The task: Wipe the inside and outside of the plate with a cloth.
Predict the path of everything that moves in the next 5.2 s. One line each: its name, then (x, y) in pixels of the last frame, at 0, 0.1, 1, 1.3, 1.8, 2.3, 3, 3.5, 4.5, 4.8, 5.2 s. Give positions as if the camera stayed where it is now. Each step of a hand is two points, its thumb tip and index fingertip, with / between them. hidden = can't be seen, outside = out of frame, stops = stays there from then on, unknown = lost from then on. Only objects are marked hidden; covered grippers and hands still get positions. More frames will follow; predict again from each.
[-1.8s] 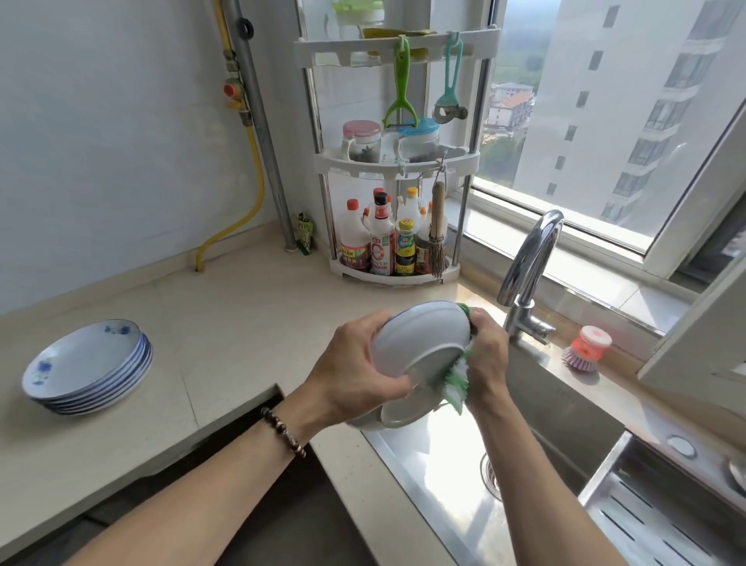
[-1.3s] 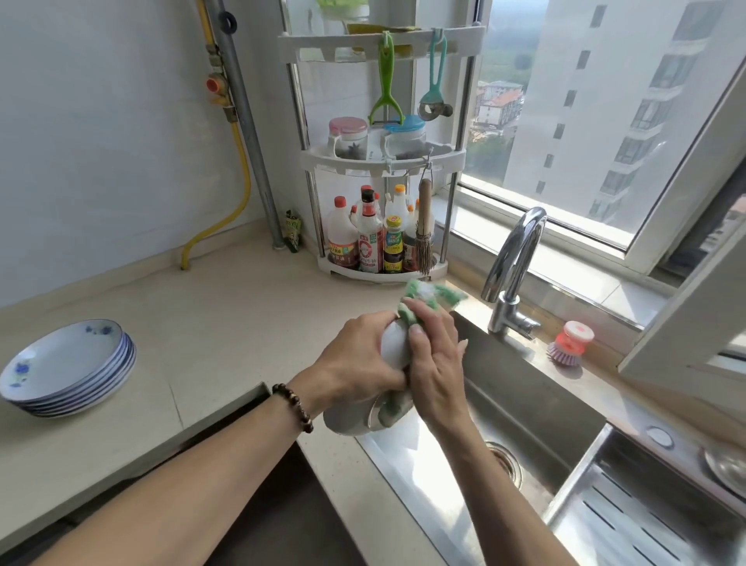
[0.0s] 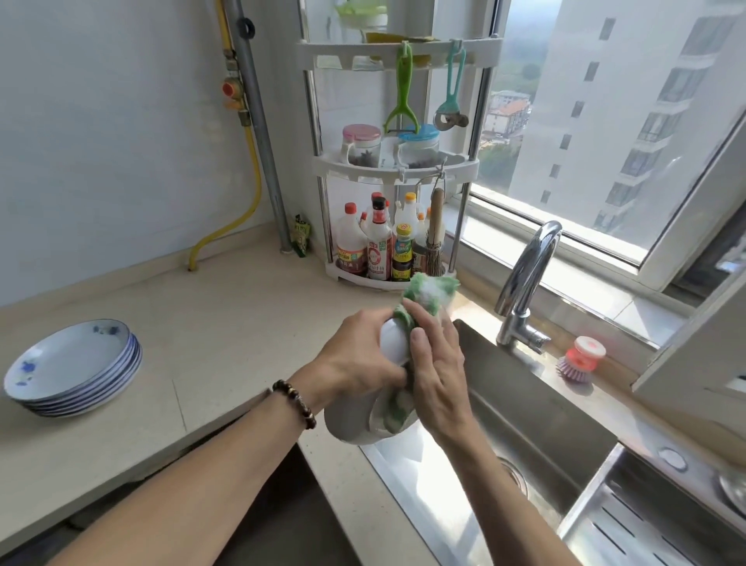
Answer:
white plate with red flowers: (373, 387) (383, 377) (378, 376) (402, 369) (385, 360) (366, 363) (368, 374) (383, 344) (372, 358) (389, 343) (395, 375)
green and white cloth: (424, 306) (427, 353) (420, 353) (465, 403) (426, 344) (406, 295) (398, 291) (421, 361) (402, 280) (425, 342) (429, 358)
left hand: (410, 379)/(417, 335) (408, 377)/(412, 336) (406, 384)/(412, 333) (403, 381)/(410, 320) (405, 363)/(402, 316) (401, 354)/(395, 315) (394, 372)/(406, 325) (389, 351)/(391, 302) (392, 336)/(384, 302) (398, 341)/(386, 296) (395, 369)/(411, 324)
right hand: (421, 325)/(401, 303) (440, 324)/(427, 298) (442, 308)/(410, 298) (474, 319)/(459, 344) (444, 301)/(425, 275) (399, 315)/(376, 280) (406, 288)/(379, 291) (438, 285)/(410, 274) (399, 323)/(380, 277) (442, 280)/(421, 281) (409, 281)/(403, 296)

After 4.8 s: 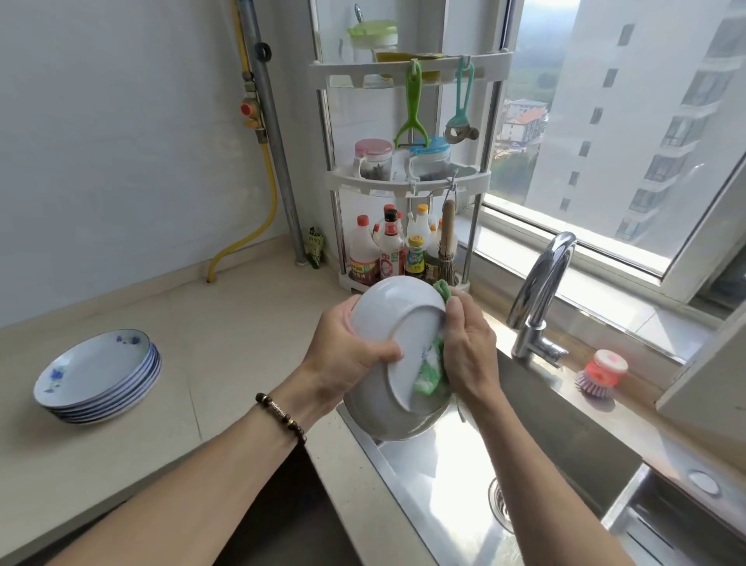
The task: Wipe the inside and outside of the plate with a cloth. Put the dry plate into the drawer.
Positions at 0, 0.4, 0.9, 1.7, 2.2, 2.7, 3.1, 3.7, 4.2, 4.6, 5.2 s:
white plate with red flowers: (396, 357) (402, 389) (404, 378) (400, 345) (393, 375) (380, 353) (356, 341) (359, 368) (276, 351) (114, 401) outside
green and white cloth: (434, 356) (437, 373) (436, 350) (443, 334) (436, 310) (423, 341) (392, 323) (391, 338) (304, 352) (119, 421) outside
left hand: (404, 356)/(393, 310) (401, 383)/(419, 338) (410, 368)/(401, 332) (406, 341)/(393, 309) (391, 353)/(405, 319) (380, 339)/(370, 308) (358, 325)/(341, 304) (363, 347)/(347, 317) (282, 333)/(261, 321) (109, 385)/(93, 372) outside
right hand: (450, 293)/(429, 295) (417, 294)/(410, 309) (432, 281)/(429, 294) (446, 319)/(451, 289) (414, 320)/(431, 267) (422, 323)/(422, 293) (396, 364)/(382, 328) (390, 311)/(383, 275) (315, 351)/(305, 311) (130, 449)/(115, 383) (64, 504)/(98, 445)

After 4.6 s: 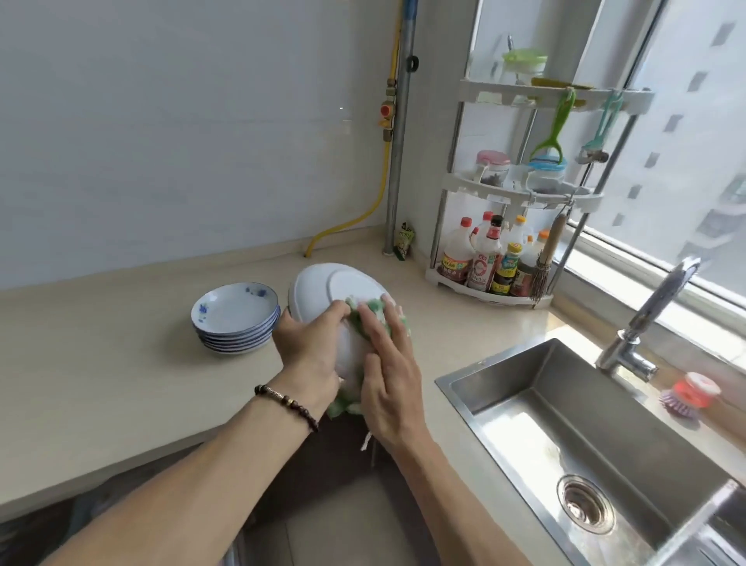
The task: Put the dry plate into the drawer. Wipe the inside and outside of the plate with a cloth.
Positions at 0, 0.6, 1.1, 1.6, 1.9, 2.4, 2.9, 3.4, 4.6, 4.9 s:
white plate with red flowers: (343, 321) (260, 447) outside outside outside outside outside outside outside outside
green and white cloth: (362, 333) (318, 436) outside outside outside outside outside outside outside outside
left hand: (347, 307)/(325, 297) (243, 459)/(241, 408) outside outside outside outside outside outside outside outside
right hand: (373, 353)/(357, 305) (333, 381)/(332, 351) (211, 508)/(213, 465) outside outside outside outside outside outside outside/(172, 561)

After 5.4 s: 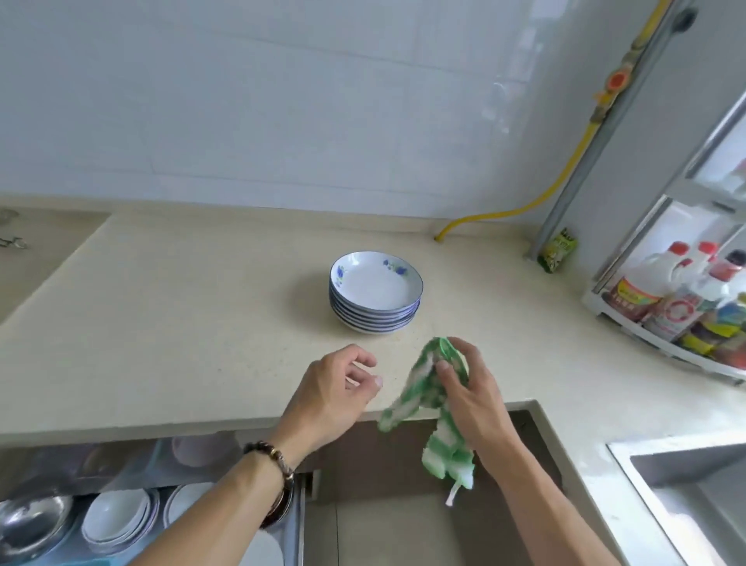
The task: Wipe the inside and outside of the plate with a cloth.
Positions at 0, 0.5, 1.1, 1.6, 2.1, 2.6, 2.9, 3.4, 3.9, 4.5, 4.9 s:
green and white cloth: (435, 403) (434, 322) (423, 324) (518, 357) outside outside outside outside outside outside outside
white plate with blue flowers: (377, 281) (377, 281) (381, 278) (478, 287) (721, 411) outside outside outside outside outside outside
left hand: (377, 376)/(377, 368) (340, 270)/(320, 261) (343, 283)/(340, 270) (442, 278)/(432, 260) (691, 363)/(664, 354) outside outside outside outside outside outside
right hand: (441, 360)/(438, 343) (421, 274)/(428, 301) (413, 291)/(414, 283) (523, 312)/(515, 308) outside outside outside outside outside outside outside

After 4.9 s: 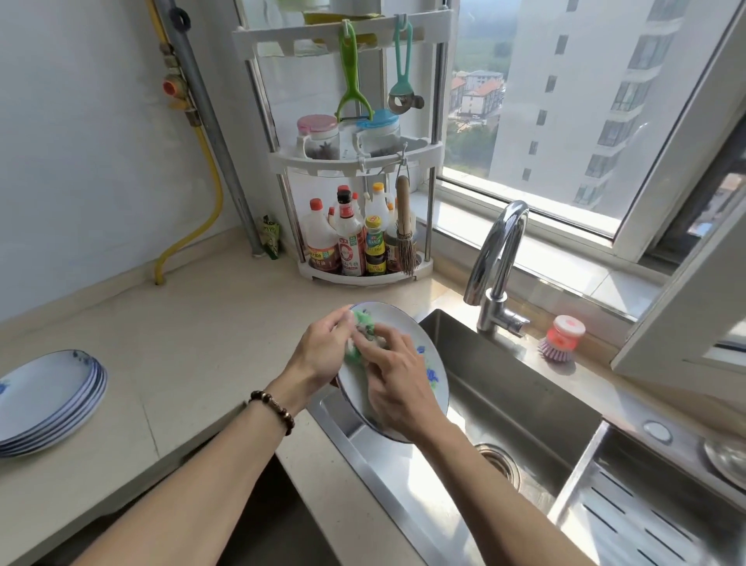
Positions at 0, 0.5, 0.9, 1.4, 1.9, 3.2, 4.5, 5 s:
green and white cloth: (362, 334) (353, 379) (368, 397) (353, 370) (388, 369) (384, 365) (384, 354) (350, 353)
white plate with blue flowers: (392, 370) (380, 355) (372, 351) (370, 336) (368, 341) (360, 330) (367, 317) (356, 320)
left hand: (350, 310)/(372, 314) (338, 301)/(360, 304) (333, 293)/(352, 294) (321, 291)/(339, 290) (316, 295)/(337, 298) (324, 321)/(332, 301) (338, 310)/(332, 297) (311, 315)/(314, 289)
right hand: (365, 359)/(343, 335) (352, 406)/(333, 368) (362, 430)/(353, 386) (353, 443)/(347, 361) (385, 432)/(379, 345) (420, 394)/(376, 341) (403, 365)/(389, 356) (393, 391)/(340, 340)

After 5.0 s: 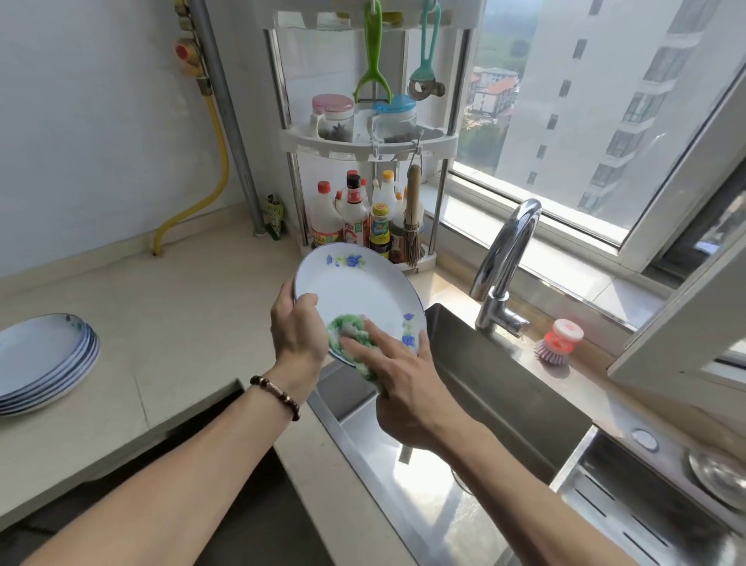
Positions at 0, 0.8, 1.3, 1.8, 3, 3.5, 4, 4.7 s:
green and white cloth: (352, 338) (378, 347) (382, 345) (380, 339) (357, 345) (361, 345) (391, 368) (447, 341)
white plate with blue flowers: (360, 306) (364, 314) (360, 315) (355, 317) (382, 357) (378, 371) (368, 326) (390, 354)
left hand: (316, 297)/(320, 271) (317, 290)/(334, 268) (317, 292)/(326, 294) (297, 288)/(308, 272) (331, 300)/(361, 303) (334, 302)/(361, 305) (316, 287)/(336, 285) (367, 376)/(374, 351)
right hand: (391, 380)/(343, 324) (413, 375)/(369, 326) (402, 379)/(384, 347) (389, 361)/(364, 332) (365, 362)/(345, 319) (358, 360)/(341, 318) (383, 406)/(395, 385) (446, 343)/(449, 323)

